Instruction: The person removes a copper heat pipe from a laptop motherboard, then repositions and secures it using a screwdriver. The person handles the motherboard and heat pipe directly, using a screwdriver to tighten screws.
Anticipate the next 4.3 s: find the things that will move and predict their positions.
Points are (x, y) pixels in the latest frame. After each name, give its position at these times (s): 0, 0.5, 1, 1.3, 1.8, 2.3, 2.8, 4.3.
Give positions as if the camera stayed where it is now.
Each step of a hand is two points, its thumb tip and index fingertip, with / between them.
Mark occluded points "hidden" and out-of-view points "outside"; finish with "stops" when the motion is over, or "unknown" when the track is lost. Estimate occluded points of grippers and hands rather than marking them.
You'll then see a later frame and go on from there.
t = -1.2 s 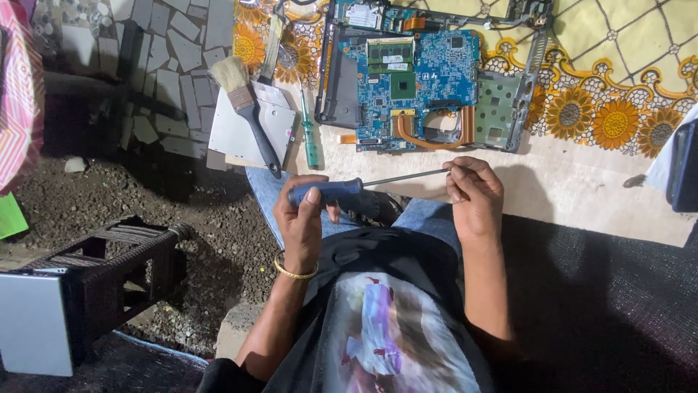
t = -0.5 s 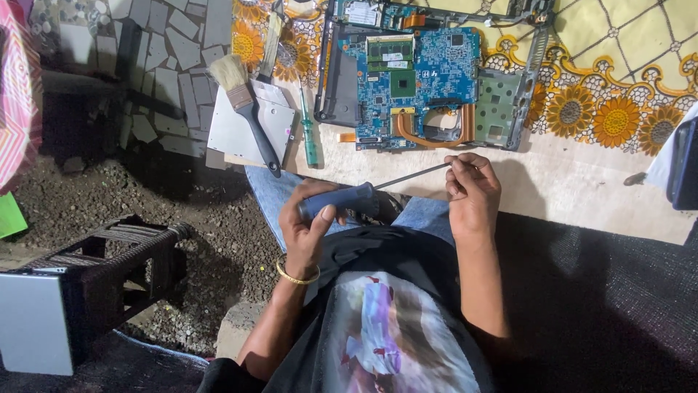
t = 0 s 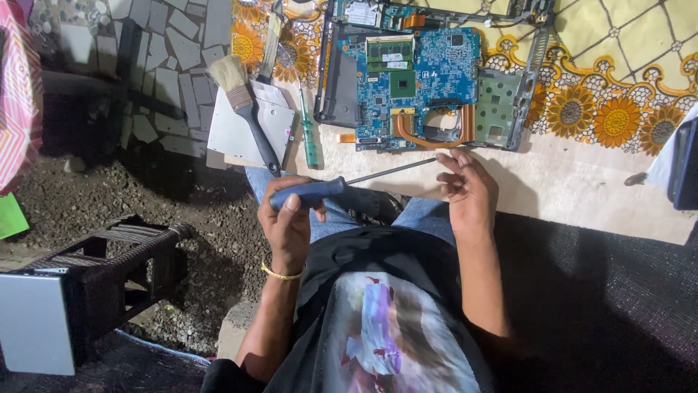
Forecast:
large blue-handled screwdriver: (335, 187) (313, 176) (305, 158) (314, 157) (320, 141) (346, 117) (350, 125) (350, 108)
left hand: (292, 198)/(305, 183) (269, 190)/(280, 175) (271, 175)/(272, 156) (285, 173)/(280, 151) (298, 148)/(292, 130) (344, 106)/(332, 96) (346, 112)/(334, 104) (349, 94)/(330, 98)
right hand: (461, 159)/(453, 154) (448, 150)/(454, 150) (439, 150)/(454, 151) stops

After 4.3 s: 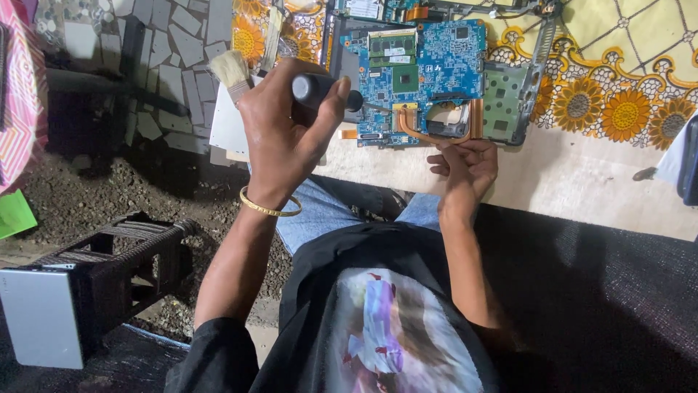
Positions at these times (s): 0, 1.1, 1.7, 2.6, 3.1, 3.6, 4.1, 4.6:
large blue-handled screwdriver: (348, 99) (392, 75) (411, 69) (402, 54) (397, 60) (397, 59) (416, 71) (416, 74)
left hand: (347, 84)/(328, 89) (400, 78)/(411, 35) (442, 98)/(457, 59) (423, 58)/(438, 19) (418, 69)/(436, 31) (404, 69)/(423, 24) (445, 73)/outside (424, 80)/(439, 26)
right hand: (443, 142)/(461, 144) (448, 143)/(458, 145) (401, 102)/(412, 84) (393, 74)/(401, 37) (407, 90)/(409, 43) (399, 91)/(414, 36) (404, 90)/(414, 59) (414, 99)/(419, 47)

